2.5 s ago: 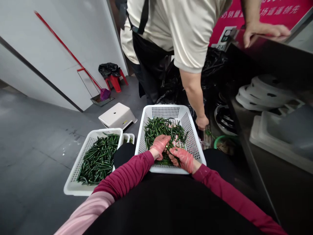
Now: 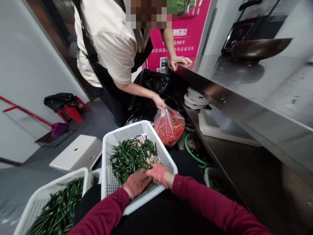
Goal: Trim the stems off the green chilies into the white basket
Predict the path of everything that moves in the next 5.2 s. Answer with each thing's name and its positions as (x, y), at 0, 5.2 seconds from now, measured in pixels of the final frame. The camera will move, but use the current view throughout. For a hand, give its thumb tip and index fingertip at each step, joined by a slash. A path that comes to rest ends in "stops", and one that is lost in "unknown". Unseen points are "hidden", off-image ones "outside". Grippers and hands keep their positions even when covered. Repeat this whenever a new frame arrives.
right hand: (147, 173)/(148, 169) (82, 178)/(88, 172)

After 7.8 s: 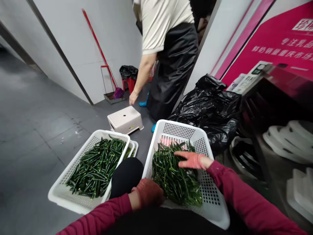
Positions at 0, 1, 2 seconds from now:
left hand: (160, 196)/(154, 200) (163, 198)/(165, 194) (175, 186)/(174, 181)
right hand: (180, 161)/(176, 152) (197, 165)/(196, 156) (198, 195)/(194, 190)

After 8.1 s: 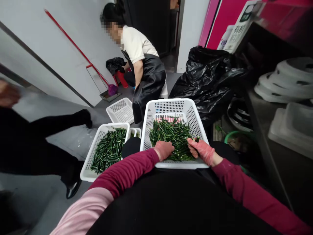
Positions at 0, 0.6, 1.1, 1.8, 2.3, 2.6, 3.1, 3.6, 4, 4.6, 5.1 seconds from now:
handful of green chilies: (196, 144) (183, 138) (189, 146) (183, 145) (186, 143) (180, 149) (192, 142) (187, 132) (181, 131) (183, 140) (199, 147)
left hand: (172, 154)/(171, 151) (178, 139)/(177, 144) (168, 148)/(165, 148) (178, 146)/(178, 148) (167, 143)/(168, 142) (167, 148)/(167, 147) (185, 151)/(181, 157) (170, 155)/(168, 152) (170, 142)/(170, 147) (175, 137)/(173, 145) (173, 153)/(176, 143)
right hand: (188, 139)/(192, 146) (175, 137)/(177, 139) (188, 151)/(183, 149) (179, 152)/(181, 151) (182, 150)/(182, 148) (181, 152)/(180, 149) (183, 140)/(185, 139) (179, 135)/(179, 134) (175, 136)/(175, 132) (178, 148)/(178, 147) (192, 141)/(191, 141)

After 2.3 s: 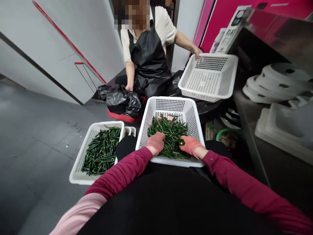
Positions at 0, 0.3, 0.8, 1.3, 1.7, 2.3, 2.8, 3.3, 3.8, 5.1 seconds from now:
handful of green chilies: (181, 142) (176, 147) (189, 140) (183, 130) (176, 130) (180, 139) (194, 145) (196, 149) (181, 140) (179, 151)
left hand: (164, 142)/(164, 140) (164, 147)/(163, 145) (182, 149)/(178, 155) (166, 153)/(164, 150) (167, 140)/(166, 146) (172, 135)/(170, 143) (169, 151)/(171, 142) unknown
right hand: (178, 148)/(178, 146) (177, 150)/(176, 148) (180, 138)/(182, 137) (175, 133)/(175, 132) (171, 134)/(171, 131) (175, 147)/(175, 145) (188, 139)/(187, 139) (189, 144)/(188, 142) (174, 140)/(175, 137) (172, 145)/(170, 142)

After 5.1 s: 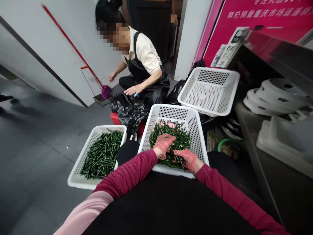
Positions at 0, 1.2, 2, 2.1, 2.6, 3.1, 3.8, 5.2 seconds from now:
handful of green chilies: (181, 159) (183, 160) (123, 142) (112, 145) hidden hidden hidden hidden
left hand: (175, 138)/(173, 140) (173, 141)/(174, 145) (159, 166)/(159, 162) unknown
right hand: (174, 152)/(172, 148) (177, 153)/(176, 152) (118, 145)/(119, 144) (103, 145)/(107, 142) (167, 157)/(169, 155) (171, 155)/(170, 155) (176, 163)/(178, 162) (179, 157)/(177, 153)

